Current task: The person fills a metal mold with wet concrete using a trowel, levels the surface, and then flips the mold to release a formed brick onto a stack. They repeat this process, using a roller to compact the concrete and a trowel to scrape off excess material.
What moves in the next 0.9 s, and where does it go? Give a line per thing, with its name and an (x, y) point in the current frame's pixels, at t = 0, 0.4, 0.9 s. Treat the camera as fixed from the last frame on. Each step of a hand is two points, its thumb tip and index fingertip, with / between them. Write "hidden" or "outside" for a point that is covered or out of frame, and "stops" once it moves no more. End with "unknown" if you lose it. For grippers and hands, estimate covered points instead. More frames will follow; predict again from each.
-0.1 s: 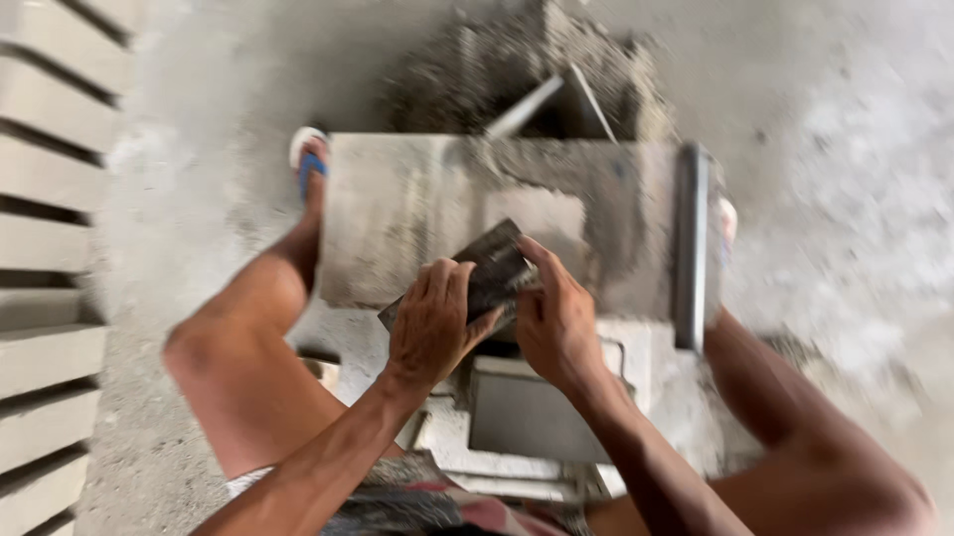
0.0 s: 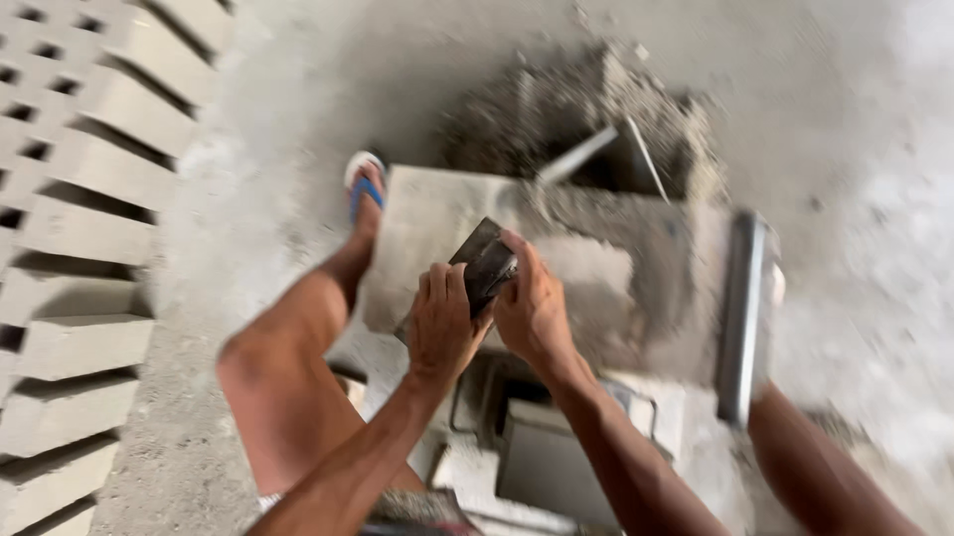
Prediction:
dark rectangular metal plate: (465, 283) (433, 255) (437, 254)
left hand: (497, 308)/(464, 277) (460, 256)/(417, 245) (489, 383)/(515, 413)
right hand: (517, 292)/(506, 241) (485, 252)/(478, 224) (702, 453)/(691, 449)

